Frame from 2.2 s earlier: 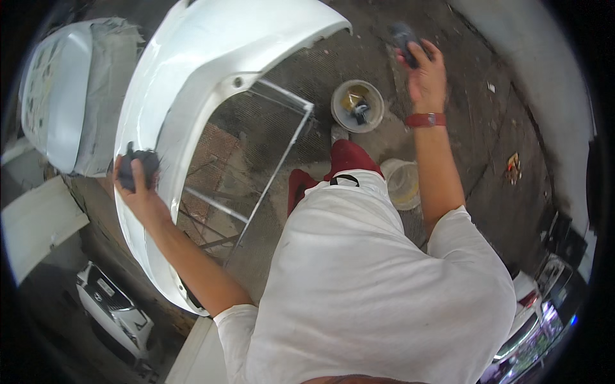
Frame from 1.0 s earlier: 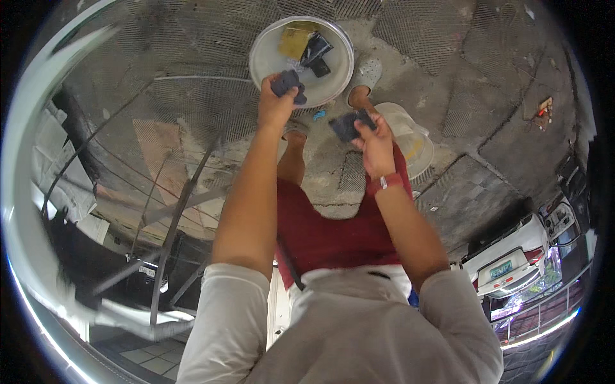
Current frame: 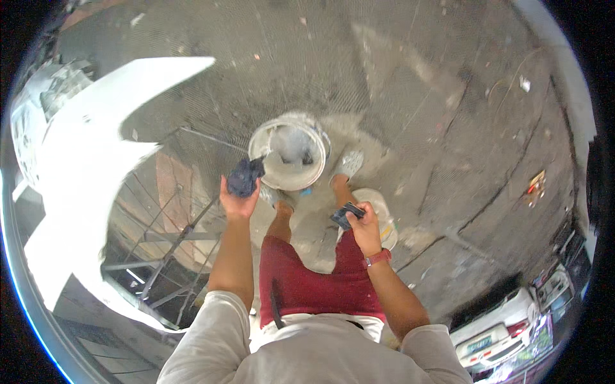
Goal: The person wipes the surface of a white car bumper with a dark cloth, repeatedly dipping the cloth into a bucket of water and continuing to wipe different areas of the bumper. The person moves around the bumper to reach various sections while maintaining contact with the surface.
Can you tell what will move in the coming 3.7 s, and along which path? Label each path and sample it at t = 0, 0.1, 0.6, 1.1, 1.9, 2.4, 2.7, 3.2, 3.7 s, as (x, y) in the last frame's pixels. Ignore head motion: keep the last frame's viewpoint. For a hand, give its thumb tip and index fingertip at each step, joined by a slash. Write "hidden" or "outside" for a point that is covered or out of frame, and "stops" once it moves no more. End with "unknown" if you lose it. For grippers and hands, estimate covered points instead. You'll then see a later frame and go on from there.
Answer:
dark cloth: (244, 177) (231, 184) (66, 162) (59, 241) (63, 205) (61, 210) (73, 247) hidden hidden
black sanding block with sandpaper: (348, 215) (374, 216) (492, 194) (516, 182) hidden hidden hidden (44, 173) (46, 160)
left hand: (227, 177)/(242, 166) (212, 185)/(228, 168) (63, 187)/(50, 157) (52, 234)/(59, 238) (64, 183)/(62, 197) (58, 196)/(59, 206) (67, 226)/(71, 240) (60, 229)/(65, 241) (59, 231)/(65, 245)
right hand: (346, 213)/(353, 206) (374, 214)/(382, 207) (496, 191)/(503, 188) (518, 180)/(525, 179) unknown

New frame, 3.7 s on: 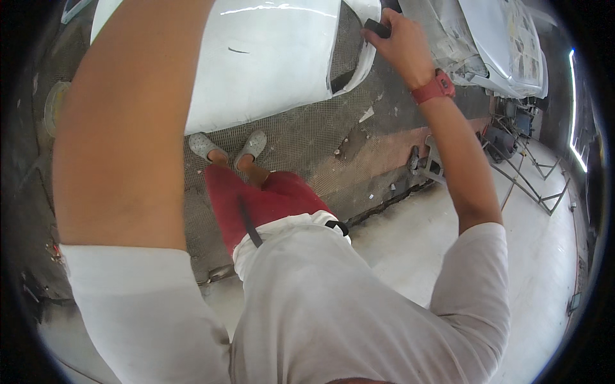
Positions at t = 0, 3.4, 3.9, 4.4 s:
black sanding block with sandpaper: (378, 28) (371, 48) (363, 134) (361, 233)
right hand: (364, 26)/(378, 17) (354, 46)/(375, 48) (352, 127)/(362, 133) (358, 225)/(362, 231)

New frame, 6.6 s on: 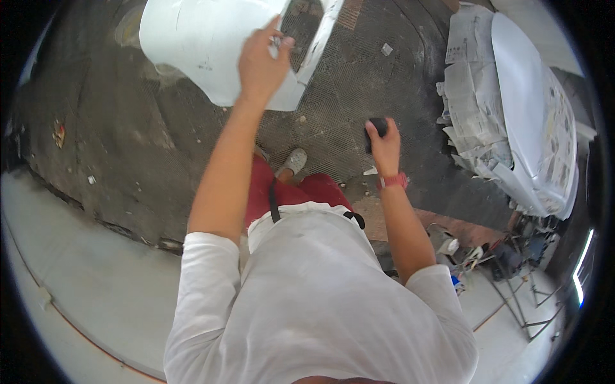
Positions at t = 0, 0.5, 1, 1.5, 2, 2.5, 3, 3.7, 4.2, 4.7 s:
black sanding block with sandpaper: (376, 131) (337, 35) (351, 6) outside (320, 2) (300, 61) (331, 8) outside outside outside
left hand: (294, 41)/(283, 17) outside outside outside outside outside outside outside outside outside
right hand: (369, 124)/(378, 122) (325, 29)/(333, 38) (349, 18)/(361, 6) (323, 13)/outside (315, 27)/(327, 0) (293, 78)/(302, 47) (314, 34)/(334, 15) (325, 20)/outside outside outside

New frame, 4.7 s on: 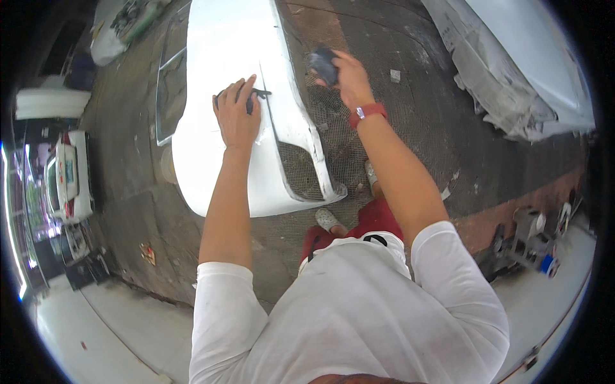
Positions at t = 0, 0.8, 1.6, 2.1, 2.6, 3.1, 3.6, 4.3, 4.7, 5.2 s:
dark cloth: (246, 99) (226, 73) (229, 76) (230, 74) (230, 79) (230, 79) (229, 75) (231, 77) (230, 79) (228, 82)
black sanding block with sandpaper: (324, 65) (299, 66) (307, 107) (362, 55) (318, 75) (297, 70) (314, 104) (300, 81) (306, 108) (294, 66)
left hand: (254, 95)/(252, 88) (243, 69)/(227, 67) (243, 69)/(227, 67) (242, 68)/(229, 65) (241, 66)/(230, 64) (242, 66)/(230, 63) (242, 67)/(230, 65) stops
right hand: (328, 59)/(319, 54) (291, 78)/(301, 78) (298, 108)/(308, 105) (361, 59)/(357, 53) (306, 68)/(308, 67) (286, 76)/(298, 76) (296, 96)/(308, 93) (290, 90)/(300, 84) (292, 100)/(302, 94) (285, 73)/(295, 73)

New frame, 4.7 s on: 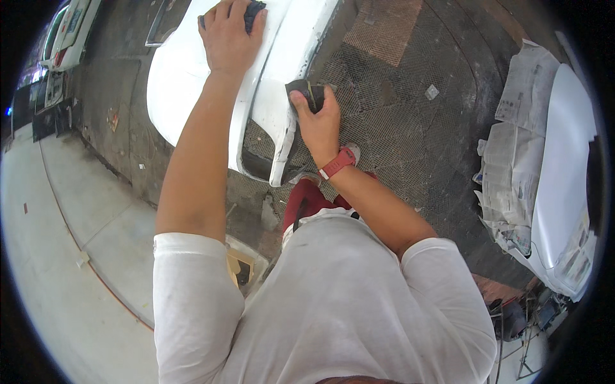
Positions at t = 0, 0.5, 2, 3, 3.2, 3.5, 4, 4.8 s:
dark cloth: (242, 15) (239, 18) (241, 16) (241, 19) (241, 18) (240, 19) (243, 13) (272, 90)
black sanding block with sandpaper: (306, 95) (325, 40) (316, 48) (320, 43) (296, 109) (306, 101) (303, 113) (432, 140)
left hand: (265, 12)/outside (264, 14)/(247, 1) (263, 13)/(246, 1) (262, 13)/(250, 3) (261, 14)/(249, 4) (260, 14)/(248, 5) (263, 14)/(254, 1) (299, 93)/(270, 84)
right hand: (294, 80)/(312, 75) (307, 44)/(322, 46) (296, 55)/(317, 57) (301, 52)/(322, 54) (281, 98)/(304, 91) (292, 85)/(312, 82) (297, 113)/(313, 103) (424, 133)/(434, 127)

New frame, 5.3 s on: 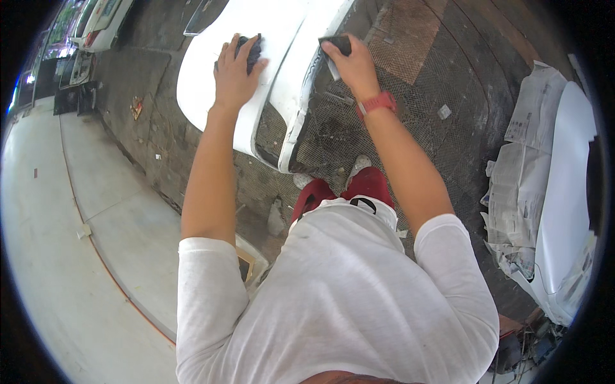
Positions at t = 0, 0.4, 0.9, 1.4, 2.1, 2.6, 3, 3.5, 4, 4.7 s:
dark cloth: (246, 53) (249, 55) (251, 60) (252, 68) (305, 23) (305, 28) (303, 28) (303, 27) (286, 30) (264, 22)
black sanding block with sandpaper: (336, 48) (340, 46) (336, 64) (178, 72) (248, 43) (228, 78) (222, 54) (250, 74) (259, 96) (205, 98)
left hand: (265, 59)/(252, 38) (271, 64)/(262, 43) (274, 71)/(250, 43) (182, 71)/(174, 55) (261, 53)/(254, 28) (240, 81)/(231, 57) (233, 60)/(219, 38) (263, 84)/(255, 57) (269, 98)/(256, 72) (216, 91)/(194, 92)
right hand: (326, 49)/(339, 44) (322, 52)/(337, 56) (328, 66)/(332, 64) (242, 73)/(243, 53) (285, 25)/(301, 13) (289, 27)/(305, 16) (287, 30)/(303, 19) (287, 27)/(304, 14) (274, 34)/(279, 22) (248, 33)/(254, 13)

